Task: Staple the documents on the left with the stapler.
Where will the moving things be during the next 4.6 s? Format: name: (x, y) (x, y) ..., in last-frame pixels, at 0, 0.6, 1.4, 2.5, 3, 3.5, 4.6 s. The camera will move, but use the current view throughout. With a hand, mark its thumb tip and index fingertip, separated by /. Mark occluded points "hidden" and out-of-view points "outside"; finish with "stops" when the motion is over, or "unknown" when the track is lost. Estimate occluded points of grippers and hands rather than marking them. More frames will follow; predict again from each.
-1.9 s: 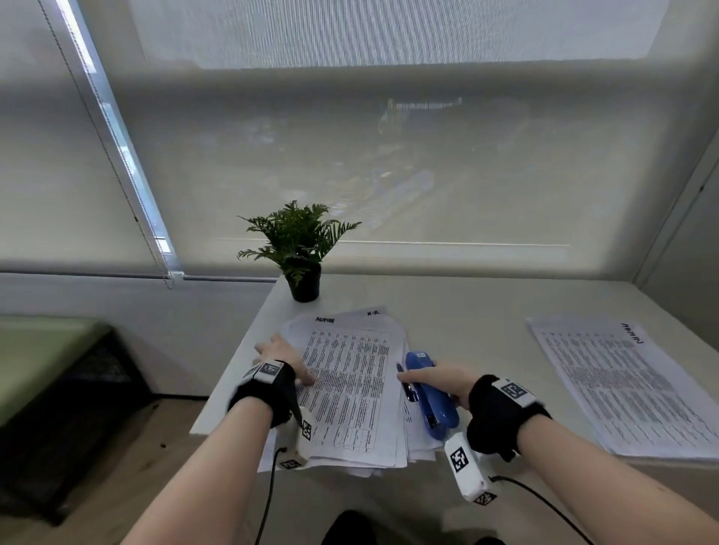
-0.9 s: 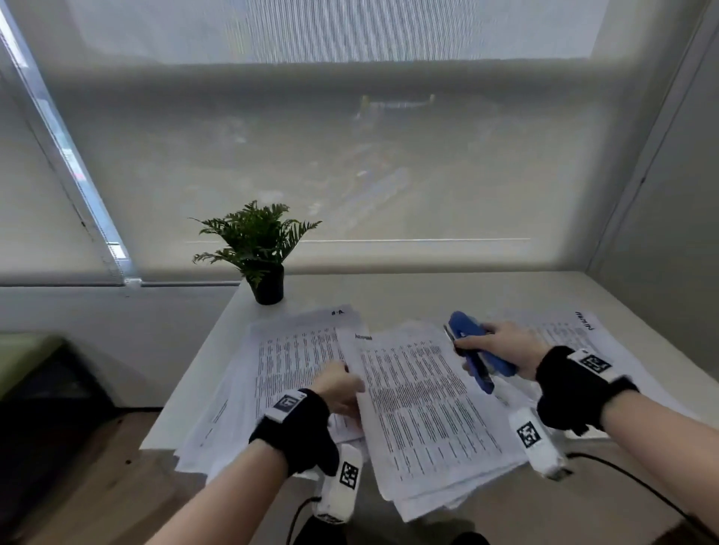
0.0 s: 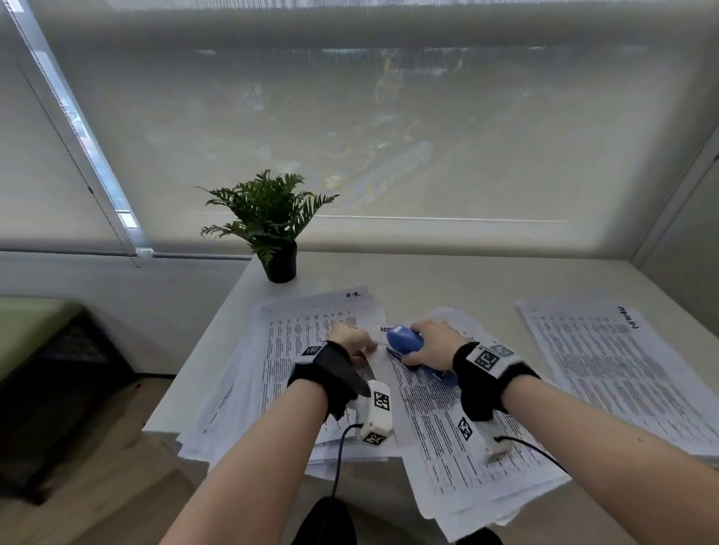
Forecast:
blue stapler: (419, 352) (417, 352) (405, 351) (398, 348) (388, 335) (439, 348) (504, 361)
left hand: (374, 352)/(370, 342) (380, 345)/(375, 341) (378, 374)/(370, 332) (378, 374)/(370, 332) (377, 371)/(354, 324) (380, 372)/(360, 312) (463, 377)/(448, 326)
right hand: (401, 360)/(410, 344) (401, 360)/(407, 343) (395, 362)/(405, 345) (386, 354)/(398, 336) (375, 344)/(388, 325) (417, 344)/(433, 333) (487, 366)/(500, 351)

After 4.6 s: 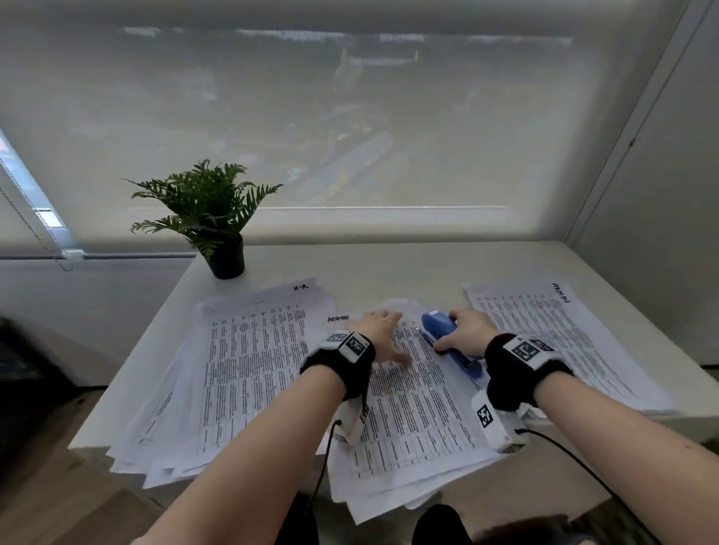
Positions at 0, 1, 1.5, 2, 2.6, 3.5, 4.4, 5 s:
blue stapler: (449, 342) (433, 339) (418, 322) (410, 318) (407, 313) (416, 324) (412, 344) (407, 349)
left hand: (411, 360)/(397, 312) (409, 364)/(374, 306) (409, 367)/(383, 312) (409, 364)/(377, 308) (409, 364)/(376, 309) (404, 362)/(374, 313) (392, 345)/(388, 346) (379, 336)/(374, 337)
right hand: (433, 348)/(446, 333) (419, 344)/(435, 327) (408, 332)/(418, 315) (407, 327)/(418, 312) (403, 324)/(416, 309) (404, 327)/(415, 312) (400, 351)/(403, 329) (398, 356)/(398, 329)

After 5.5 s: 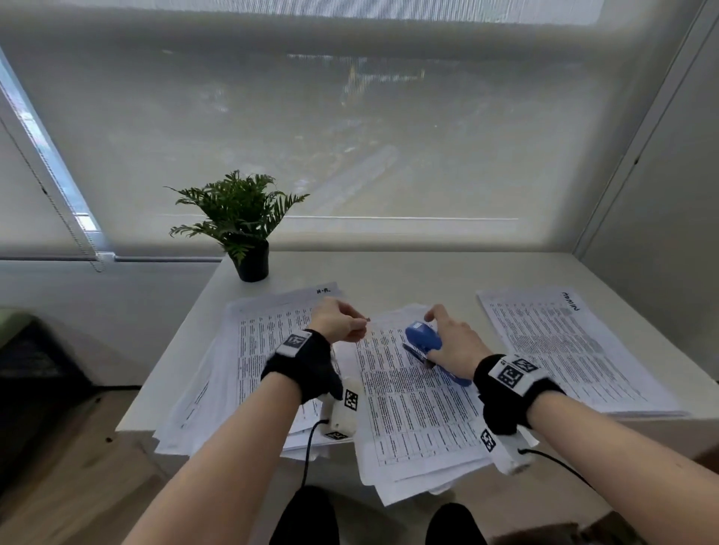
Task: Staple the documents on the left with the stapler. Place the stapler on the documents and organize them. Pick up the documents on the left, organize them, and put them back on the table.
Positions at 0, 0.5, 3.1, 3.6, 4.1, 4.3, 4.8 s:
blue stapler: (434, 351) (438, 356) (438, 356) (439, 354) (489, 334) (477, 345) (518, 368)
bundle of printed sheets marked ADMIN: (413, 389) (413, 389) (413, 389) (413, 392) (371, 333) (342, 289) (384, 283)
left hand: (366, 323)/(365, 325) (415, 341)/(414, 330) unknown
right hand: (432, 353)/(427, 319) (413, 352)/(405, 340) unknown

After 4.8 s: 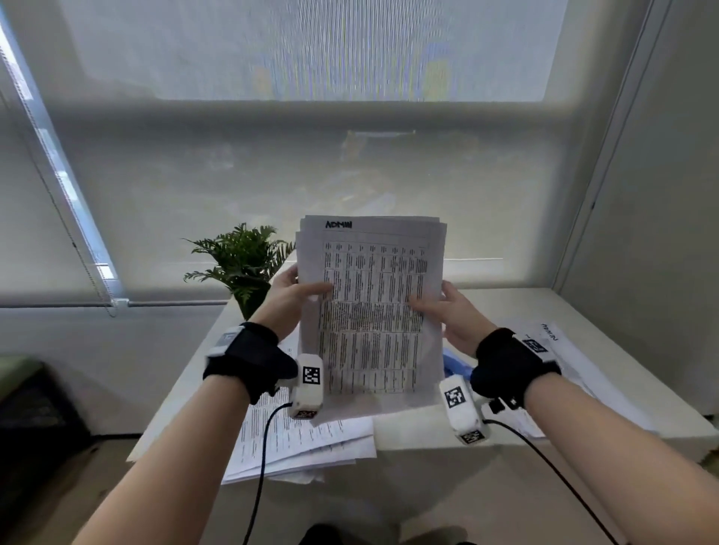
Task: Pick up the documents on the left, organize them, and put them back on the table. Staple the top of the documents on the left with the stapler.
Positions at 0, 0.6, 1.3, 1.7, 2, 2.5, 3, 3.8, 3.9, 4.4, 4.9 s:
blue stapler: (456, 366) (456, 366) (456, 366) (456, 366) (456, 366) (456, 366) (456, 366) (446, 300) (433, 273) (324, 268) (315, 265)
bundle of printed sheets marked ADMIN: (371, 315) (393, 337) (382, 315) (381, 306) (370, 310) (373, 323) (387, 397) (384, 392) (385, 390) (391, 401) (393, 402)
left hand: (331, 289)/(328, 267) (338, 287)/(333, 273) (324, 280)/(315, 264) (324, 276)/(327, 278) (315, 303)/(313, 299) (321, 327)/(328, 327) (338, 341)/(337, 348) (327, 335)/(331, 334) (329, 331)/(335, 332) (333, 326)/(338, 328) (336, 319)/(341, 313)
right hand: (411, 299)/(416, 285) (442, 307)/(442, 294) (408, 279)/(420, 274) (418, 267)/(415, 268) (405, 298)/(408, 289) (418, 311)/(408, 304) (424, 369)/(426, 387) (447, 308)/(455, 306) (423, 270)/(443, 271) (327, 252)/(334, 270) (322, 238)/(331, 265)

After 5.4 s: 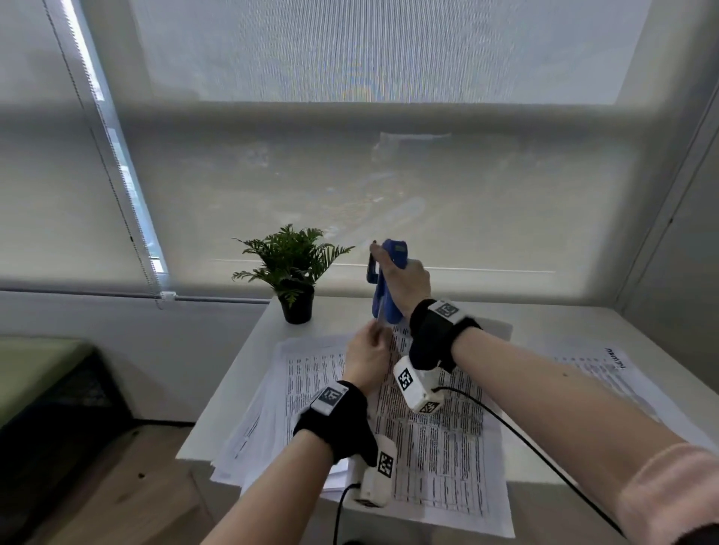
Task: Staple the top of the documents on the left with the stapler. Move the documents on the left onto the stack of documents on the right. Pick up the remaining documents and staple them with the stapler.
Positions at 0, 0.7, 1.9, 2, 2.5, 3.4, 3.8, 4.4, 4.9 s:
blue stapler: (390, 281) (382, 272) (498, 391) stops
bundle of printed sheets marked ADMIN: (440, 425) (439, 408) (360, 300) (364, 281) (521, 381) (599, 397) stops
bundle of printed sheets marked H.R.: (326, 396) (326, 396) (326, 396) (326, 396) (326, 396) (326, 396) (350, 407) (346, 408) (384, 414)
left hand: (390, 329)/(392, 339) (405, 315)/(386, 305) (317, 274)/(308, 264) (321, 259)/(314, 246) (486, 337)/(477, 321) (360, 368)/(357, 371) (316, 400)/(268, 381) (293, 392)/(288, 379) (333, 399)/(323, 387)
right hand: (374, 244)/(382, 276) (361, 244)/(376, 275) (481, 383)/(495, 385) (476, 392)/(493, 384) (600, 408)/(582, 378) (645, 381)/(660, 359) (404, 382)/(409, 375) (406, 393)/(408, 369) (433, 378)/(433, 370)

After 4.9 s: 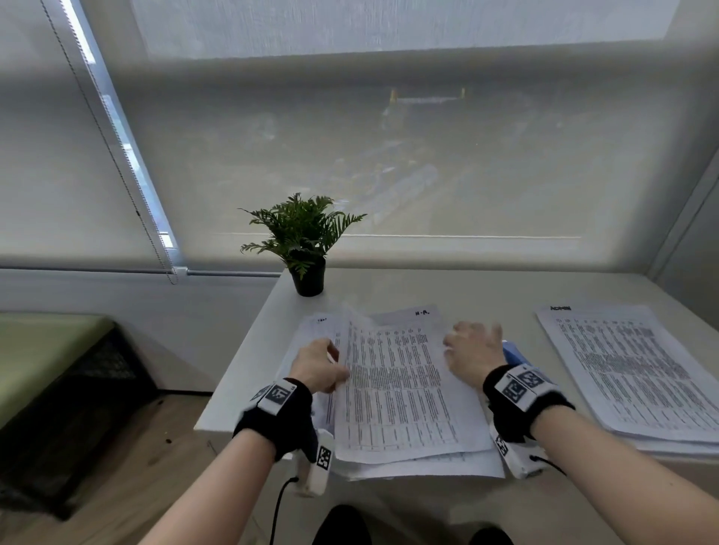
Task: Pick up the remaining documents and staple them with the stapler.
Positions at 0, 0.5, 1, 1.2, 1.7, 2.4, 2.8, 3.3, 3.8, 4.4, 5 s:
blue stapler: (515, 356) (479, 320) (410, 328) (409, 328) (406, 326) (400, 318) (415, 323) (453, 345) (508, 367) (539, 360) hidden
bundle of printed sheets marked H.R.: (402, 387) (418, 383) stops
left hand: (348, 371)/(337, 359) (394, 348)/(384, 322) (399, 370)/(383, 334) (398, 370)/(386, 324) (399, 372)/(387, 327) (399, 370)/(388, 322) (399, 370)/(386, 330) (439, 352)/(439, 349) (423, 346)/(421, 342) (392, 360)/(389, 361) (382, 367)/(378, 368)
right hand: (451, 349)/(450, 341) (464, 316)/(484, 303) (405, 331)/(414, 317) (407, 333)/(414, 319) (405, 325)/(409, 320) (397, 316)/(410, 307) (404, 317)/(414, 303) (441, 342)/(439, 312) (501, 363)/(494, 332) (454, 341)/(457, 338) (463, 332)/(461, 335)

